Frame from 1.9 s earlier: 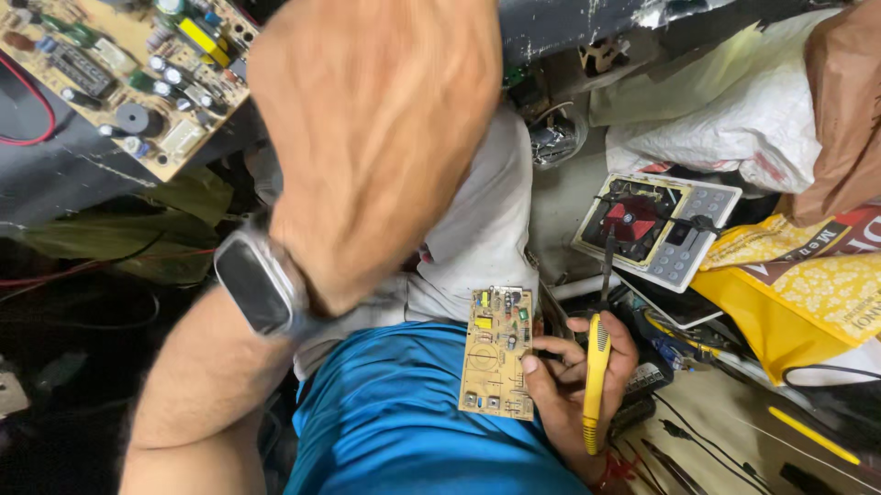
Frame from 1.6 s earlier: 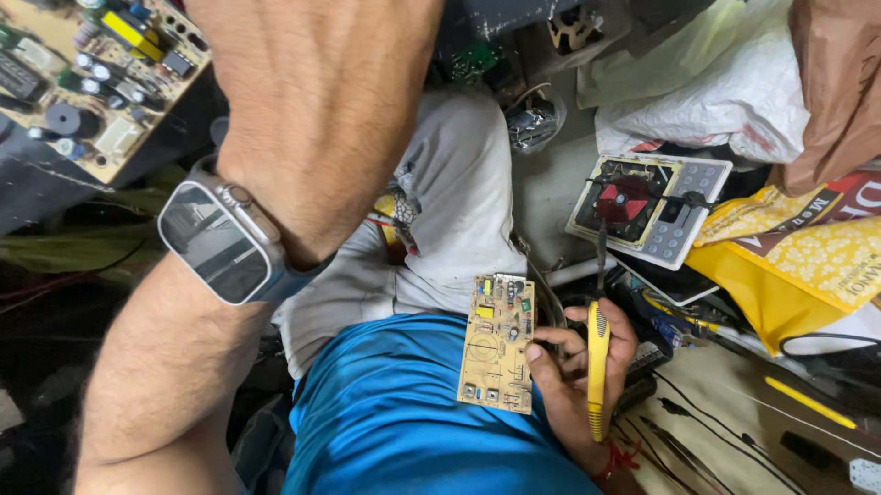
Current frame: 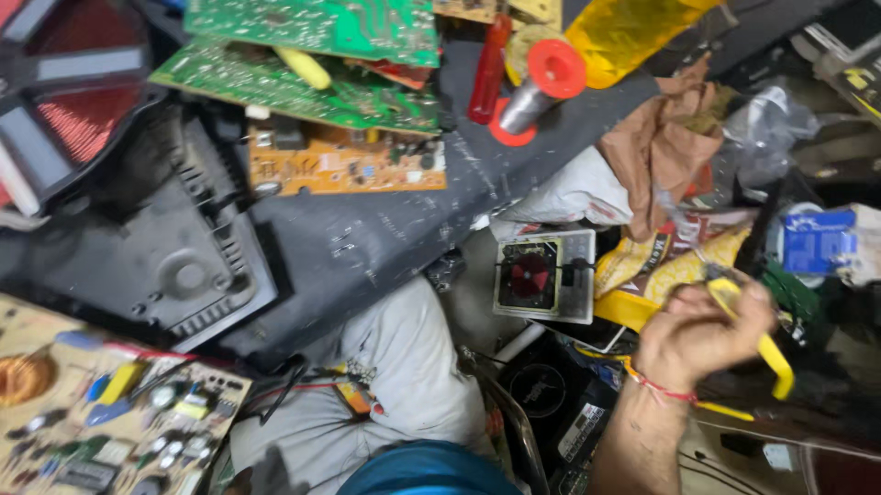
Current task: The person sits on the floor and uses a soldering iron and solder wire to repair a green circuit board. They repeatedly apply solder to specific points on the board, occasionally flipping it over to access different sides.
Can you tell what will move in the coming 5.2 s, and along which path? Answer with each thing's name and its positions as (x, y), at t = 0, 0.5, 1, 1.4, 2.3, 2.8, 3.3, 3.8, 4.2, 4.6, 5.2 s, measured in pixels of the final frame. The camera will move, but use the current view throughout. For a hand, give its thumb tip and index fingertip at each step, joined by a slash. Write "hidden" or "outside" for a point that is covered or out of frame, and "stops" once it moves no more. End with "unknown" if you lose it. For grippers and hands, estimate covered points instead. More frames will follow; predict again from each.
yellow soldering iron: (724, 293) (605, 173) (568, 179) stops
thin short wire lead: hidden hidden hidden hidden hidden (313, 424) (327, 415) (337, 424) (338, 421) (329, 424) (325, 436)
right hand: (765, 296)/(739, 288) (616, 161)/(604, 167) (495, 269)/(498, 263) (453, 246)/(458, 235) (361, 265)/(358, 247) (350, 418)/(354, 367) (358, 403)/(354, 379) (361, 416)/(350, 420) (360, 414)/(362, 420) (353, 416)/(351, 418) (347, 427)/(349, 431)

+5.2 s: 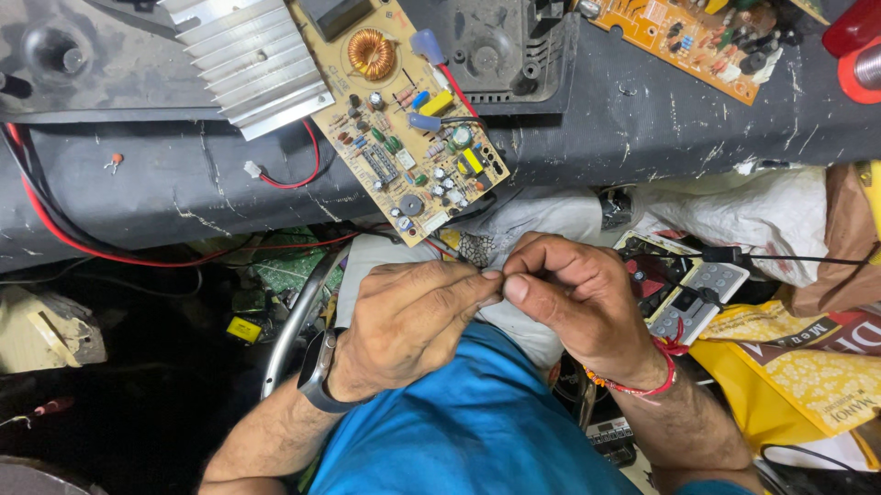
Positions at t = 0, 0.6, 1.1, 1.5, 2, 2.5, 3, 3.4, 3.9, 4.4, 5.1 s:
green and tan circuit board with heatsink: (379, 83) (379, 83) (390, 93) (413, 123) (480, 110) (476, 112) (472, 113) (470, 108) (459, 101) (455, 118) (462, 115)
thin short wire lead: (501, 279) (503, 272) (541, 248) (545, 249) (623, 192) (605, 147) (599, 152) (598, 149) (595, 150) (592, 151) (587, 170)
left hand: (480, 296)/(488, 276) (473, 297)/(490, 268) (302, 195)/(390, 58) (344, 140)/(416, 39) (452, 157)/(505, 7) (461, 120)/(512, 3) (476, 135)/(506, 19) (500, 170)/(541, 93) (553, 189)/(555, 162) (535, 169)/(561, 131) (516, 173)/(574, 107)
right hand: (514, 285)/(509, 291) (514, 278)/(508, 281) (557, 254)/(549, 258) (562, 254)/(554, 256) (647, 193)/(658, 187) (623, 148)/(633, 140) (611, 153)/(627, 142) (605, 145)/(626, 137) (600, 153)/(631, 146) (603, 151)/(622, 135) (597, 172)/(614, 171)

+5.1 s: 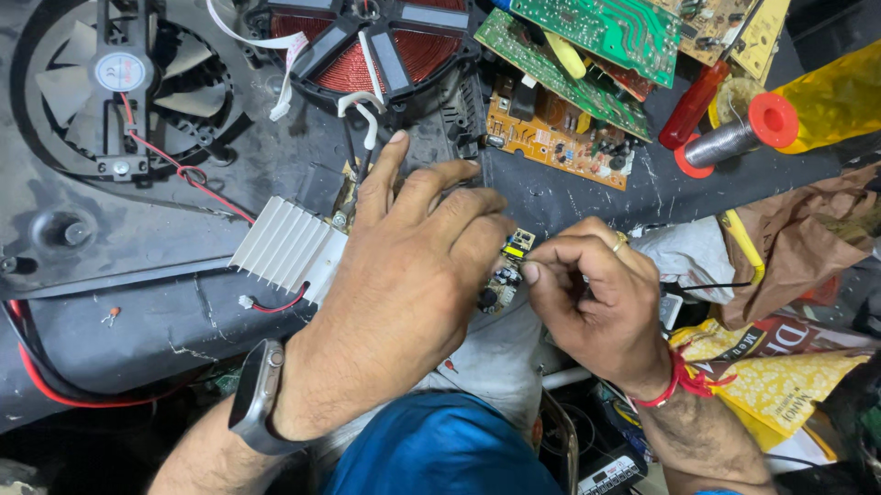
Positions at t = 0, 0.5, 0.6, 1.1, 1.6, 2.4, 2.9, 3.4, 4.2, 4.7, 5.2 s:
green and tan circuit board with heatsink: (420, 234) (415, 228) (418, 226) (417, 220) (405, 233) (410, 239) (407, 238) (411, 234) (433, 196) (402, 163) (404, 165)
thin short wire lead: (522, 261) hidden hidden hidden hidden (510, 265) (514, 260) (523, 255) (567, 237) (547, 220) (526, 172)
left hand: (469, 277)/(502, 229) (460, 304)/(475, 243) (460, 301)/(472, 248) (459, 279)/(463, 245) (435, 332)/(432, 317) (432, 372)/(457, 362) (426, 334)/(445, 321) (372, 310)/(380, 285) (369, 227)/(390, 201) (401, 106)/(404, 84) (380, 115)/(403, 98)
right hand: (530, 262)/(541, 261) (531, 269)/(536, 265) (531, 270)/(533, 267) (531, 270)/(536, 265) (521, 268)/(523, 258) (527, 272)/(534, 271) (529, 268)/(540, 261) (532, 260)/(547, 254) (573, 247)/(577, 240) (557, 230)/(562, 223) (538, 178)/(551, 165)

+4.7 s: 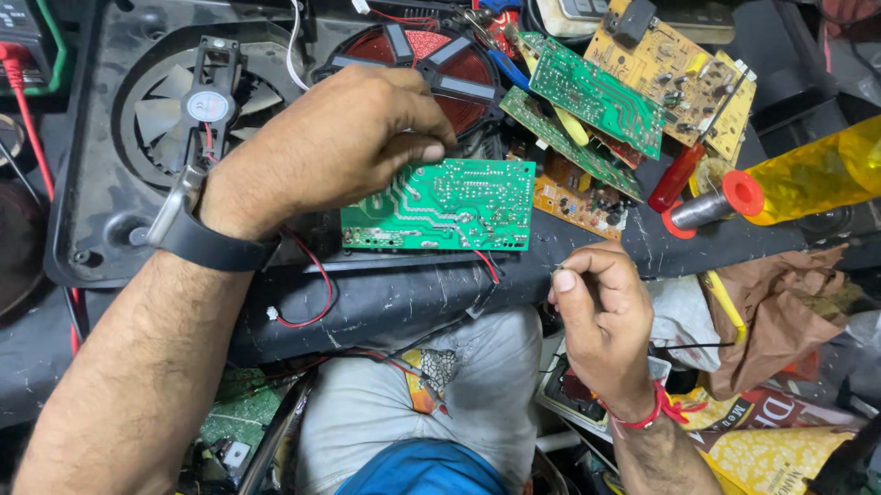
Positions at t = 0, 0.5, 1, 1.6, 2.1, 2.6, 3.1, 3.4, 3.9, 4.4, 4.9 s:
green and tan circuit board with heatsink: (429, 206) (434, 207) (439, 206) (439, 204) (438, 206) (439, 205) (445, 208) (447, 208) (458, 202) (451, 200) (449, 200)
thin short wire lead: (553, 267) (539, 221) (525, 219) (524, 215) (513, 220) (509, 217) (507, 215) (508, 211) (506, 211) (528, 219) (527, 220)
left hand: (437, 159)/(441, 141) (421, 164)/(443, 152) (430, 172)/(450, 158) (440, 168)/(462, 154) (445, 171)/(461, 155) (440, 175)/(447, 169) (450, 178)/(456, 166) (473, 185)/(462, 171) (488, 220)/(469, 158) stops
right hand: (562, 275)/(566, 270) (548, 228)/(560, 217) (534, 224)/(543, 215) (536, 220)/(546, 210) (526, 223)/(534, 215) (522, 222)/(531, 213) (519, 223)/(528, 209) (516, 220)/(530, 210) (512, 214)/(522, 212) (535, 224)/(542, 216) (533, 224)/(543, 215)

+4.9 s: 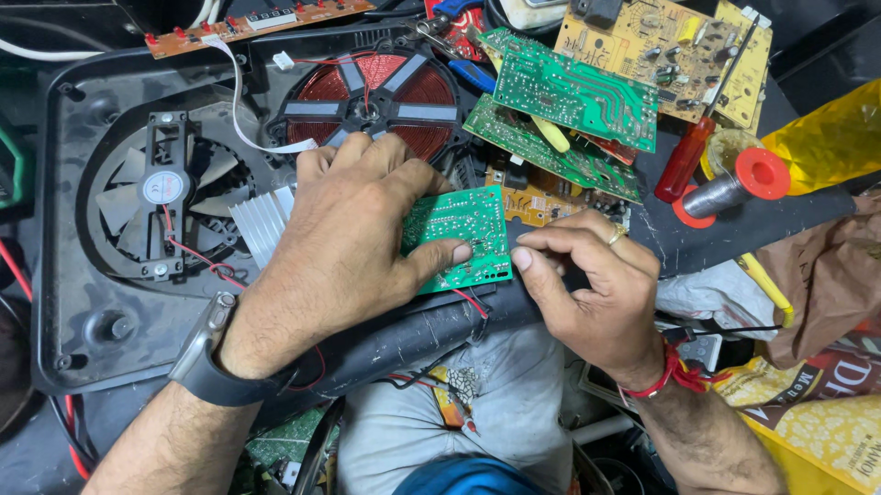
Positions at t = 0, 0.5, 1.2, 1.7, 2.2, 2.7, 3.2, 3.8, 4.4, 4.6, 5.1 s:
thin short wire lead: (512, 246) (485, 243) (480, 245) (481, 242) (480, 243) (510, 233) (485, 242) hidden hidden hidden hidden
left hand: (465, 259)/(437, 192) (448, 234)/(443, 191) stops
right hand: (519, 249)/(528, 238) (501, 249)/(498, 234) (499, 248)/(493, 236) (497, 249)/(489, 236) (510, 255)/(484, 240) (520, 236)/(525, 223) (500, 245)/(497, 234) (493, 246)/(497, 237) (501, 241)/(495, 223) (501, 233)/(494, 216) (508, 240)/(497, 221)

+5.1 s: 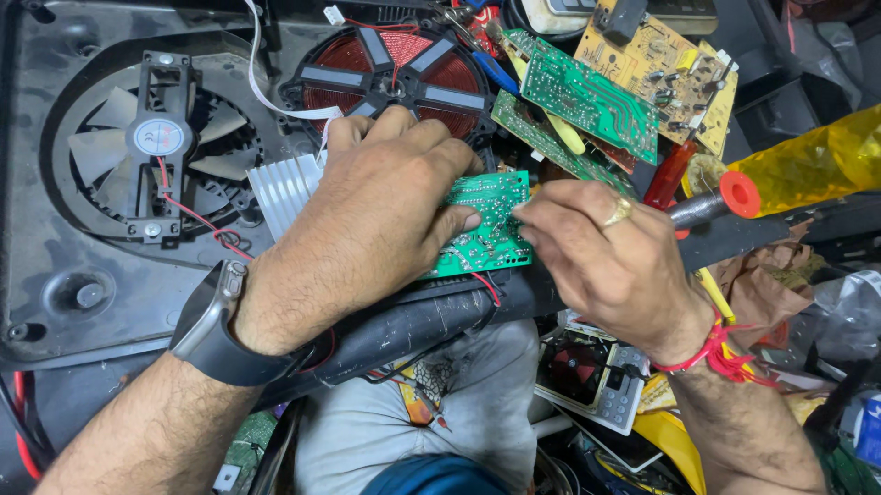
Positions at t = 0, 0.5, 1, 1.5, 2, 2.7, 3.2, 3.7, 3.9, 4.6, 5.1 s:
yellow soldering iron: (709, 283) (709, 283) (709, 283) (709, 283) (709, 283) (709, 283) (709, 283) (709, 283) (709, 283) (749, 341) (703, 412)
red spool of solder wire: (709, 206) (709, 206) (709, 206) (709, 206) (737, 258) (686, 305) (724, 171) (724, 177) (726, 167) (495, 292) (464, 217)
left hand: (475, 220)/(470, 174) (476, 223)/(472, 172) (472, 229)/(474, 174) (607, 329)/(627, 286) (726, 291)/(761, 237) (747, 350)/(738, 291) (747, 192)/(739, 167) (725, 182)/(727, 161) (743, 176)/(728, 154) (536, 332)/(516, 280) (463, 235)/(448, 200)
right hand: (530, 233)/(530, 213) (532, 239)/(513, 225) (584, 251)/(595, 241) (724, 273)/(766, 267) (734, 266)/(775, 233) (737, 295)/(718, 289) (746, 297)/(758, 266) (691, 325)/(700, 315) (688, 307)/(666, 305) (774, 344)/(746, 339) (698, 426)/(724, 407)

